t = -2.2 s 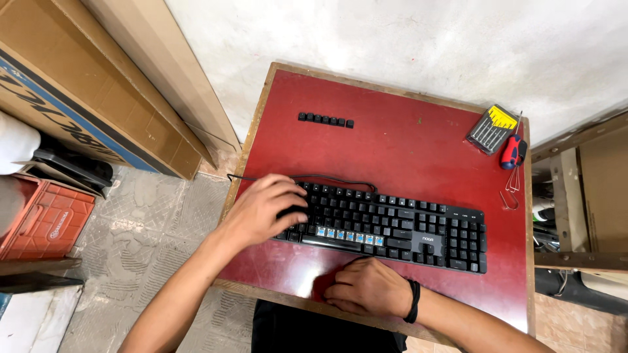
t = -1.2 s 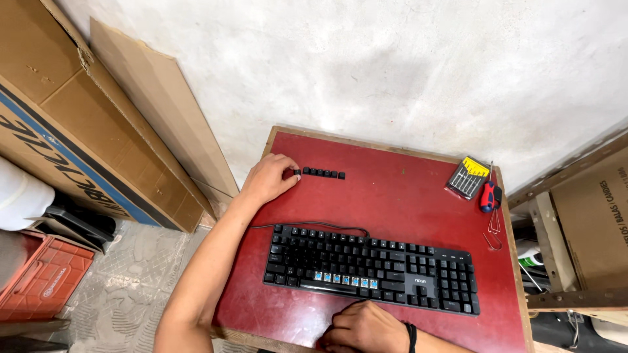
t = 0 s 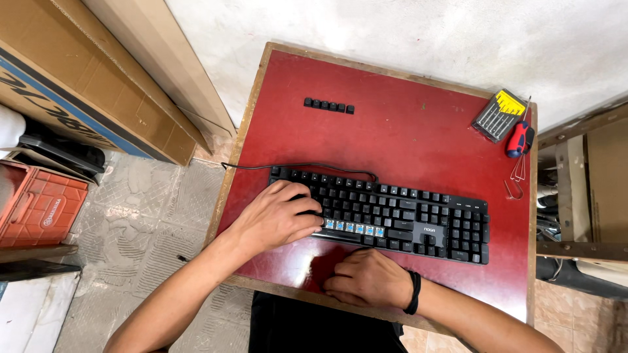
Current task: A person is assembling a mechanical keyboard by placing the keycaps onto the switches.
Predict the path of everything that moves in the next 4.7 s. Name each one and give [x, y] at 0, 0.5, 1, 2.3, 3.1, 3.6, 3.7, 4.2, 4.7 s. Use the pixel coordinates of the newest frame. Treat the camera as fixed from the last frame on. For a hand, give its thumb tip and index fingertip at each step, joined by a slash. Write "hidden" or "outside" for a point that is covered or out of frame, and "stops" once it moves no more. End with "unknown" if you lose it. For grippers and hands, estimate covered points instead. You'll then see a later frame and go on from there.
black keycap: [308, 102] [308, 102] [308, 102] [308, 102] [308, 102] [308, 102] [308, 102] [307, 115] [334, 211]
left hand: [322, 228]/[316, 223] [317, 258]/[324, 220] [313, 254]/[317, 224] [315, 252]/[315, 226] [320, 229]/[321, 205] [306, 108]/[307, 90] [307, 107]/[309, 86] [306, 120]/[306, 114] [336, 214]/[335, 202]

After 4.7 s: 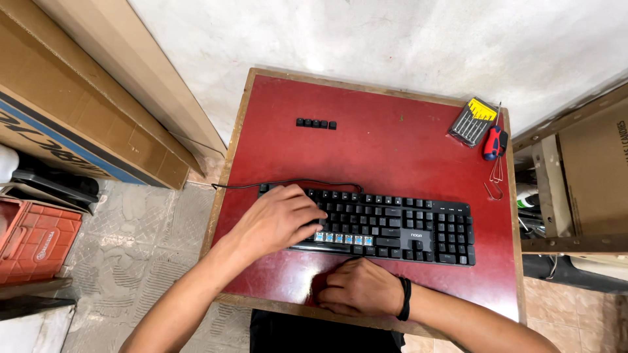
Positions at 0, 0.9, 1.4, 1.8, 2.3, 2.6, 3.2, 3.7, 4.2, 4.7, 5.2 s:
black keycap: [321, 222] [320, 236] hidden hidden hidden hidden [320, 238] stops
black keycap: [300, 122] [300, 122] [300, 122] [300, 122] [300, 122] [300, 122] [300, 122] [300, 123] [309, 157] [327, 235] [330, 238]
left hand: [323, 225]/[322, 213] [324, 246]/[316, 239] [318, 263]/[317, 233] [317, 262]/[316, 234] [318, 261]/[317, 233] [318, 261]/[314, 236] [298, 143]/[297, 127] [301, 127]/[299, 121] [305, 162]/[306, 156] [327, 239]/[327, 231] [334, 250]/[321, 243]

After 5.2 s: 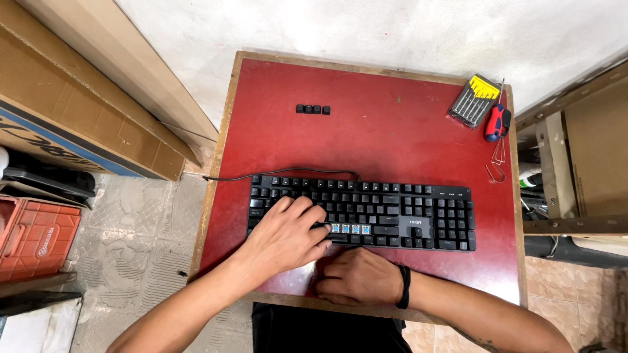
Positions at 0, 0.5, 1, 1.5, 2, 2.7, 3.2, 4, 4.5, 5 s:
black keycap: [300, 108] [300, 108] [300, 108] [299, 108] [318, 169] [332, 223] [321, 228] hidden hidden hidden
left hand: [330, 239]/[317, 233] [325, 219]/[322, 204] [303, 121]/[301, 102] [300, 113]/[300, 107] [312, 172]/[315, 161] [330, 228]/[328, 223] [301, 227]/[305, 223] [298, 226]/[300, 222] stops
right hand: [320, 295]/[321, 290] [320, 295]/[318, 291] [322, 298]/[323, 294] [322, 298]/[321, 296] [318, 295]/[318, 289] [319, 293]/[320, 290] [332, 229]/[334, 231] [326, 225]/[333, 227] [328, 226]/[330, 221] [330, 224]/[329, 223]

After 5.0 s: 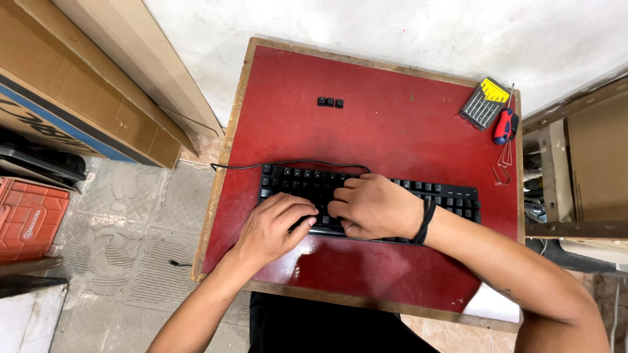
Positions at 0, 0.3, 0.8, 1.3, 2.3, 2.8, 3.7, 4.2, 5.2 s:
left hand: [314, 217]/[315, 212] [314, 216]/[316, 211] [314, 217]/[316, 211] [313, 216]/[315, 212] [313, 218]/[316, 212] [348, 219]/[342, 219] [340, 245]/[342, 225] [335, 252]/[346, 223] [332, 145]/[329, 128]
right hand: [345, 216]/[343, 215] [345, 223]/[346, 220] [339, 218]/[346, 218] [340, 220]/[346, 217] [345, 218]/[351, 214] [360, 262]/[363, 258] [335, 299]/[339, 290] [333, 296]/[336, 290] [337, 302]/[332, 296]

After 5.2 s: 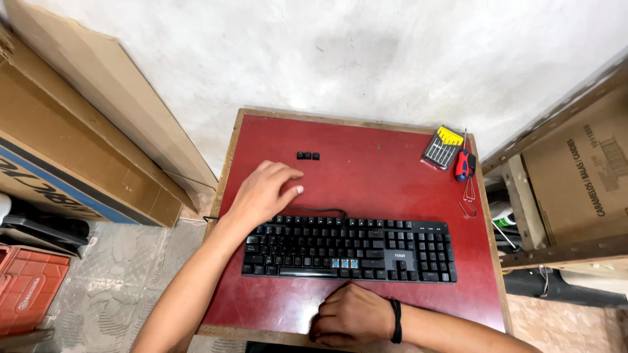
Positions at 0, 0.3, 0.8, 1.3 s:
black keycap: [300, 155] [300, 155] [298, 169] [332, 252]
left hand: [304, 192]/[302, 178] [297, 159]/[296, 143] [295, 174]/[294, 170] [333, 257]/[325, 252]

